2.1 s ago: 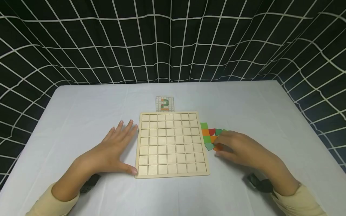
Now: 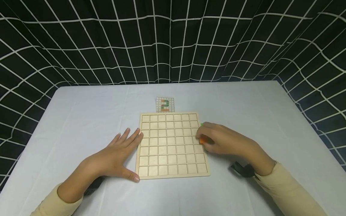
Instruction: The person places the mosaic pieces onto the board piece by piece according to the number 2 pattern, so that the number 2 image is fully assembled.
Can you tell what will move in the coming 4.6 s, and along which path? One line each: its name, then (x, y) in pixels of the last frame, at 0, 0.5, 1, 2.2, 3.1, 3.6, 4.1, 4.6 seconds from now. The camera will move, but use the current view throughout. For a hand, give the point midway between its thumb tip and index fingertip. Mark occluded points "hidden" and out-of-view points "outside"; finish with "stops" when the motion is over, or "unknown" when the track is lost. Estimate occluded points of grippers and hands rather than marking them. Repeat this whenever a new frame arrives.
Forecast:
orange square tile: (203, 140) (190, 132) (181, 128) (167, 125) (160, 126) stops
right hand: (206, 142) (193, 134) (184, 129) (170, 127) (164, 128) (167, 142) (204, 128) (207, 126)

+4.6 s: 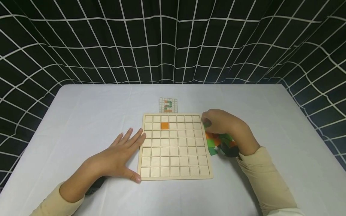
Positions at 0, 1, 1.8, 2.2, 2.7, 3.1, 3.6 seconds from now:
light green square tile: (207, 124) (206, 122) (204, 121) (201, 123) (197, 124) (192, 125) (187, 126)
right hand: (210, 128) (209, 126) (208, 124) (204, 125) (201, 126) (196, 127) (191, 127)

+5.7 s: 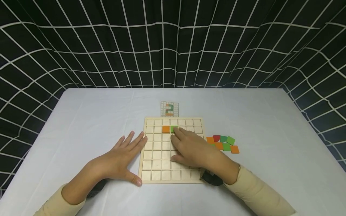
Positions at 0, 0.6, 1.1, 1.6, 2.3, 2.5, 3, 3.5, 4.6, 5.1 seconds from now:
dark green quarter-circle tile: (223, 139) hidden hidden (219, 125) (211, 123) (208, 124) (207, 123) (202, 125) (184, 130) (182, 129)
right hand: (175, 148) (213, 140) (223, 136) (226, 131) (217, 129) (213, 130) (211, 127) (203, 128) (187, 132) (187, 132)

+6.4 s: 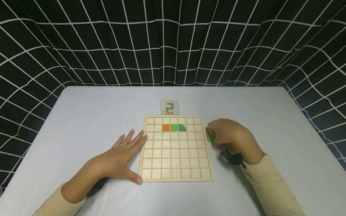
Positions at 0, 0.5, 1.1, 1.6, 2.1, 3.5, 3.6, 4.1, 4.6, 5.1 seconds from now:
light green square tile: (210, 138) (209, 133) (209, 132) (207, 133) (201, 134) (185, 136) stops
right hand: (220, 143) (217, 135) (215, 136) (214, 136) (208, 137) (191, 138) (191, 138) (190, 141) (213, 141) (216, 139)

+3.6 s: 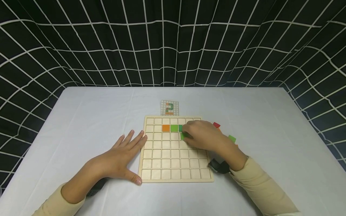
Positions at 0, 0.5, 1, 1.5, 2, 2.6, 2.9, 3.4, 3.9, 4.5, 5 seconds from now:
dark green quarter-circle tile: hidden (217, 143) hidden hidden hidden (211, 134) (210, 133) (210, 133) (203, 140) (186, 145) (184, 144)
right hand: (191, 138) (190, 142) (213, 141) (216, 139) (217, 137) (217, 137) (217, 138) (217, 138) (209, 145) (196, 147) (192, 146)

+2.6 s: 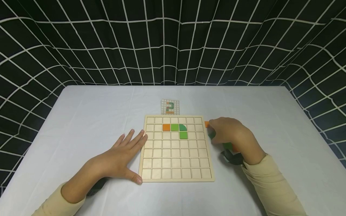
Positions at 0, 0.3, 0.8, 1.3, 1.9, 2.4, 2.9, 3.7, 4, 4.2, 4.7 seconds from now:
dark green quarter-circle tile: (212, 134) (211, 133) (211, 133) (204, 139) (187, 144) (184, 143) stops
light green square tile: (228, 145) (228, 145) (228, 145) (228, 145) (228, 145) (228, 145) (228, 145) (226, 144) (213, 140) stops
light green square tile: (233, 139) (233, 139) (233, 139) (233, 139) (233, 139) (233, 139) (233, 139) (232, 138) (218, 134) (217, 136) hidden
right hand: (218, 137) (218, 137) (218, 138) (210, 144) (197, 146) (192, 146) (191, 146) (230, 143) (220, 139) (216, 142) (215, 140)

